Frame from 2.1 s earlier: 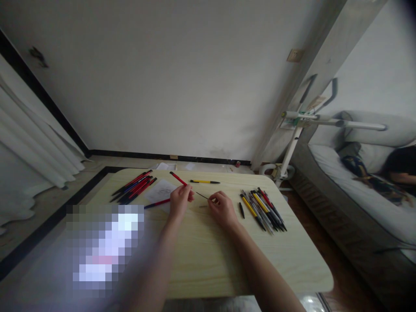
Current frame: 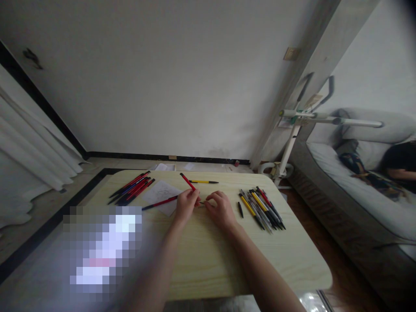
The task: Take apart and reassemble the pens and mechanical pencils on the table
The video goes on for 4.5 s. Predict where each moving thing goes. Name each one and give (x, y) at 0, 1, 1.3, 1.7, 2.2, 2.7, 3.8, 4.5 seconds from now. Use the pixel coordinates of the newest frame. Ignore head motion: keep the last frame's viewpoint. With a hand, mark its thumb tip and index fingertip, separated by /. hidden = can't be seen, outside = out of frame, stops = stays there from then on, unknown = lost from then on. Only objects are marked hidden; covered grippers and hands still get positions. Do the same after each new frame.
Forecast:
red pen barrel: (189, 183) (197, 186) (196, 185) (196, 185) (197, 188) stops
left hand: (199, 191)/(200, 196) (206, 196)/(207, 200) (205, 196)/(207, 200) (206, 196)/(207, 200) (206, 197)/(208, 198) (206, 197)/(208, 197) (207, 196)/(209, 200) (204, 195)/(205, 198)

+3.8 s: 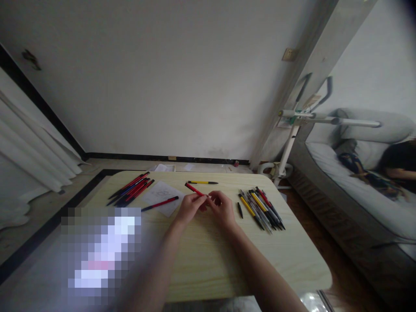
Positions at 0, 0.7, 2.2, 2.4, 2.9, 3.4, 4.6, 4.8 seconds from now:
red pen barrel: (196, 191) (194, 190) (191, 186) (191, 186) (190, 187) (201, 189) (211, 197) (218, 189)
left hand: (206, 197)/(209, 200) (203, 195)/(205, 199) (200, 194)/(199, 200) (200, 194)/(199, 200) (199, 194)/(199, 200) (206, 200)/(203, 206) (208, 203)/(208, 203) (205, 199)/(206, 196)
right hand: (208, 199)/(208, 197) (208, 201)/(203, 197) (212, 202)/(210, 201) (213, 202)/(210, 201) (215, 202)/(212, 197) (217, 196)/(215, 197) (220, 191)/(217, 189) (226, 187)/(224, 184)

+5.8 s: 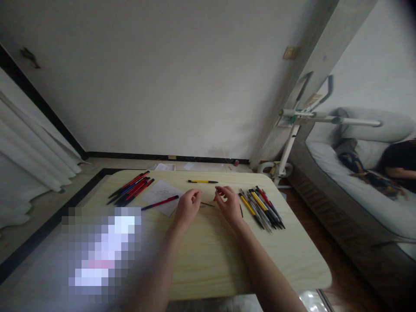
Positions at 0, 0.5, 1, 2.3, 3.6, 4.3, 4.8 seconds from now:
left hand: (201, 194)/(202, 194) (200, 194)/(202, 192) (200, 194)/(201, 192) (194, 191)/(197, 193) (184, 187)/(186, 186) stops
right hand: (218, 194)/(214, 188) (217, 194)/(215, 190) (216, 195)/(215, 189) (228, 188)/(226, 185) (227, 189)/(222, 185) stops

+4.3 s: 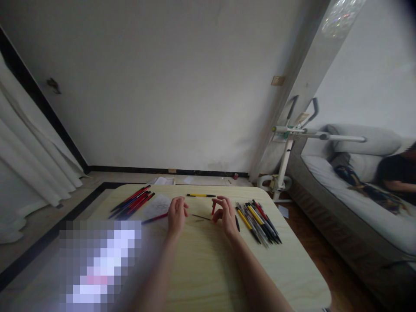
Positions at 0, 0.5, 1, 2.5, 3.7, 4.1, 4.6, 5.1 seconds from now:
red pen barrel: (214, 207) (213, 207) (219, 201) (209, 208) (170, 198) (172, 197) (173, 197) (179, 198)
left hand: (184, 200)/(186, 200) (184, 199)/(185, 200) (184, 199)/(186, 200) (205, 209)/(206, 208) (174, 197)/(175, 197) (176, 197)/(177, 198) (179, 198)/(178, 199) (186, 199)/(186, 201)
right hand: (223, 201)/(217, 198) (223, 201)/(217, 199) (229, 201)/(221, 203) (221, 202)/(218, 200) (211, 216)/(209, 214) (211, 215)/(209, 214) (212, 213)/(210, 213) (214, 209)/(213, 209)

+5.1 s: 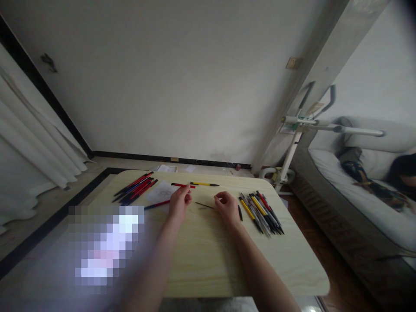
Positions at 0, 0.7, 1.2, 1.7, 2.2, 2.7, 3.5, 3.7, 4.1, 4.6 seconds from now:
red pen barrel: (183, 185) (189, 187) (195, 189) (198, 190) (200, 191) (200, 191) (202, 192) (201, 192) (197, 189) (184, 188)
left hand: (190, 187)/(189, 189) (196, 190)/(196, 192) (202, 192)/(203, 194) (204, 194)/(205, 197) (205, 195)/(206, 198) (205, 195)/(205, 202) (204, 195)/(207, 199) (203, 194)/(206, 198) (200, 192)/(203, 195) (186, 187)/(188, 187)
right hand: (217, 198)/(216, 198) (216, 196)/(215, 196) (214, 197)/(213, 197) (212, 198)/(212, 198) (212, 198)/(212, 199) (212, 199)/(212, 199) (212, 200)/(212, 199) (213, 198)/(212, 199) (218, 195)/(215, 197) (211, 206)/(210, 203)

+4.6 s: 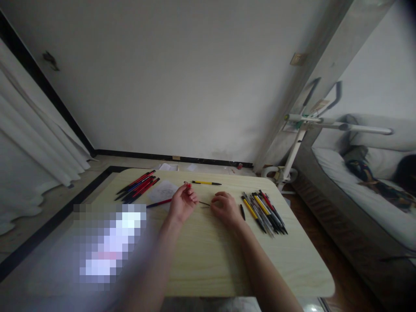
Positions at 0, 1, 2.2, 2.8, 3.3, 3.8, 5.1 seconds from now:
red pen barrel: (187, 186) (183, 188) (184, 189) (184, 188) (186, 188) (190, 185) (195, 187)
thin dark pen refill: (207, 205) (207, 203) (212, 197) (214, 193) (214, 192) (218, 189) (217, 190)
left hand: (189, 186)/(191, 186) (187, 186)/(188, 186) (186, 187)/(188, 186) (187, 187)/(188, 187) (188, 186)/(190, 187) (193, 186)/(192, 191) (199, 190)/(198, 197)
right hand: (214, 205)/(212, 202) (214, 205)/(213, 205) (218, 198)/(217, 197) (221, 194)/(221, 193) (224, 192)/(221, 193) (228, 190)/(226, 192) (228, 191)/(225, 194)

